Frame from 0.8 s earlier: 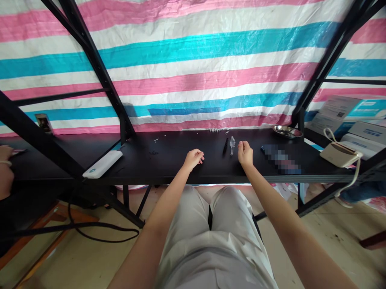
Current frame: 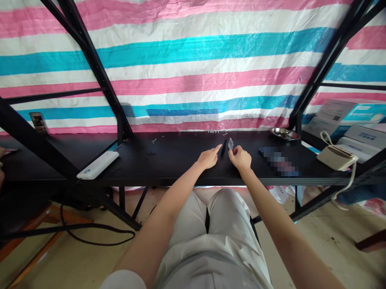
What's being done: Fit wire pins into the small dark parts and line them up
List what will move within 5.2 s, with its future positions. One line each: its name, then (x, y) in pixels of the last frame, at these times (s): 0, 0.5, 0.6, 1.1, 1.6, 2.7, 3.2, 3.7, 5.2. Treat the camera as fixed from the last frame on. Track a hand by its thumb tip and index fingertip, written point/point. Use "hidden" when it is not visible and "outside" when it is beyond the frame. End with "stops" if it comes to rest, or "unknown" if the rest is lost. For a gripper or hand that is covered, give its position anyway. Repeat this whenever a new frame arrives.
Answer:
small dark cylindrical part: hidden hidden hidden (219, 153) (212, 150) (209, 149) (213, 153) (214, 154) (175, 147)
left hand: (217, 157)/(221, 146) (219, 157)/(224, 147) (219, 156)/(224, 148) (218, 154)/(219, 153) (214, 151)/(214, 149) (211, 149)/(212, 147) (216, 154)/(216, 153) (218, 156)/(216, 156) (177, 150)/(175, 150)
right hand: (231, 150)/(234, 153) (228, 153)/(233, 157) (227, 153)/(233, 156) (227, 153)/(233, 156) (228, 154)/(231, 155) (221, 155)/(220, 153) stops

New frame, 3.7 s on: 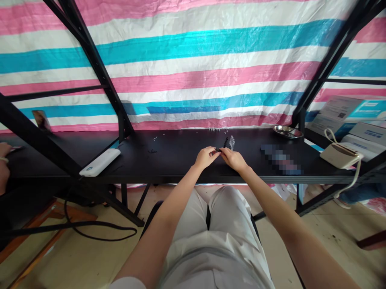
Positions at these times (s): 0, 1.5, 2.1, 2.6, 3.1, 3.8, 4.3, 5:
small dark cylindrical part: (215, 152) (176, 144) stops
small dark cylindrical part: hidden hidden hidden hidden (222, 148) (194, 147) (190, 147) (191, 147)
left hand: (219, 153)/(217, 154) (178, 147)/(176, 148) (181, 154)/(176, 148) (220, 157)/(222, 143) (223, 151)/(224, 148) (198, 146)/(198, 146) (194, 144)/(194, 144) (195, 145)/(195, 145)
right hand: (221, 154)/(219, 150) (223, 154)/(219, 149) (229, 147)/(231, 147) (237, 150)/(239, 147) (232, 152)/(235, 152) (228, 152)/(228, 152) (207, 151)/(208, 151) (207, 153)/(209, 153)

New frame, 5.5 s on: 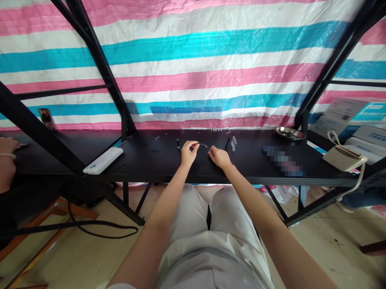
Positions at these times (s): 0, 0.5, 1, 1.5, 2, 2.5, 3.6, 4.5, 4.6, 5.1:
small dark cylindrical part: (193, 147) (200, 150) (198, 150) (200, 151) (201, 151) (183, 144) stops
left hand: (198, 145)/(198, 144) (202, 149)/(205, 143) (203, 148)/(203, 147) (204, 150)/(204, 151) (205, 151)/(203, 151) (186, 148)/(185, 149) (193, 149)/(191, 151) (226, 152)/(228, 140) (226, 152)/(229, 141) (222, 148)/(223, 150)
right hand: (209, 153)/(211, 153) (209, 153)/(211, 153) (208, 154)/(210, 153) (207, 154)/(209, 153) (206, 155)/(209, 157) (205, 155)/(209, 158) (219, 145)/(219, 147) (234, 148)/(240, 143) (233, 149)/(239, 145) (232, 151)/(236, 149)

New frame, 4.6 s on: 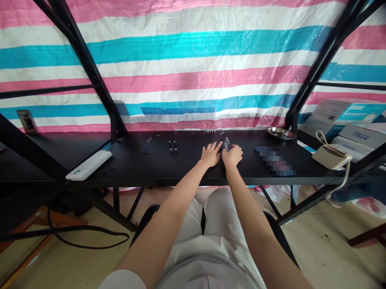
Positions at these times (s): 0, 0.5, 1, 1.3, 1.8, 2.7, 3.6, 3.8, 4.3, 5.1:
small dark cylindrical part: hidden (215, 146) (210, 149) (202, 151) (194, 152) (195, 153) (197, 153) (198, 152) (198, 154) (180, 146)
thin wire pin: hidden hidden hidden hidden (214, 147) (210, 148) (205, 152) (204, 153) (202, 153) hidden
left hand: (219, 153)/(222, 142) (214, 150)/(216, 151) (210, 150)/(212, 151) (203, 152)/(205, 153) (199, 151)/(199, 150) (200, 152)/(201, 150) (200, 152)/(202, 150) (201, 152)/(202, 150) (203, 155)/(203, 155) (181, 148)/(181, 150)
right hand: (226, 150)/(232, 146) (225, 152)/(229, 151) (225, 152)/(228, 150) (225, 152)/(226, 152) (215, 150)/(216, 151) (214, 152)/(213, 152) (208, 155)/(207, 154) (206, 155)/(206, 155) (203, 156)/(206, 160) (202, 156)/(207, 162)

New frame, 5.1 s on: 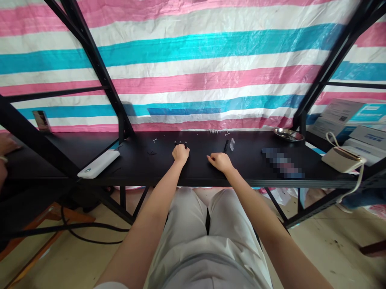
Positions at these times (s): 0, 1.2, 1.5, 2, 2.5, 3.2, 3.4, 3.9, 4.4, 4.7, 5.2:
small dark cylindrical part: hidden hidden hidden hidden (225, 146) (203, 153) (202, 154) (195, 153) (192, 152) (193, 152) (200, 158)
left hand: (187, 149)/(186, 150) (191, 150)/(189, 154) (191, 149)/(190, 155) (191, 149)/(190, 155) (191, 150)/(190, 156) (202, 156)/(204, 153) (201, 156)/(202, 153) (198, 153)/(197, 151) (196, 149)/(197, 148) (198, 150)/(199, 149) (203, 159)/(205, 158)
right hand: (208, 157)/(213, 163) (233, 143)/(237, 143) (232, 143)/(236, 143) (230, 142)/(228, 141) (225, 147)/(224, 146) (205, 157)/(205, 157) (205, 157)/(204, 157) (208, 153)/(207, 149) (208, 152)/(207, 150) (206, 153)/(207, 152) (204, 158)/(204, 150)

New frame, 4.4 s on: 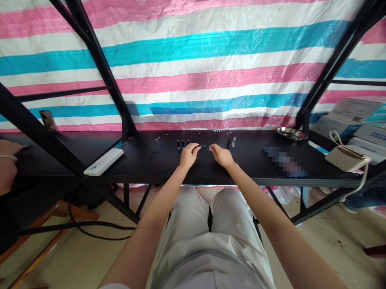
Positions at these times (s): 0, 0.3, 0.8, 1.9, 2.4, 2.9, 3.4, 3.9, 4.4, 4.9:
small dark cylindrical part: (195, 149) (196, 150) (203, 156) (201, 151) (194, 146) (193, 143) stops
left hand: (199, 147)/(199, 146) (201, 148)/(202, 147) (205, 157)/(207, 156) (207, 152)/(205, 153) (196, 148)/(195, 149) (194, 147)/(193, 147) (195, 147)/(193, 148) (200, 148)/(197, 152) (205, 151)/(200, 157) (205, 151)/(200, 157)
right hand: (210, 150)/(210, 148) (209, 151)/(210, 150) (207, 156)/(206, 149) (207, 154)/(210, 155) (208, 154)/(212, 158) (208, 153)/(213, 158) (210, 152)/(214, 157) (236, 137)/(239, 138) (233, 138)/(236, 139) (235, 138)/(235, 140)

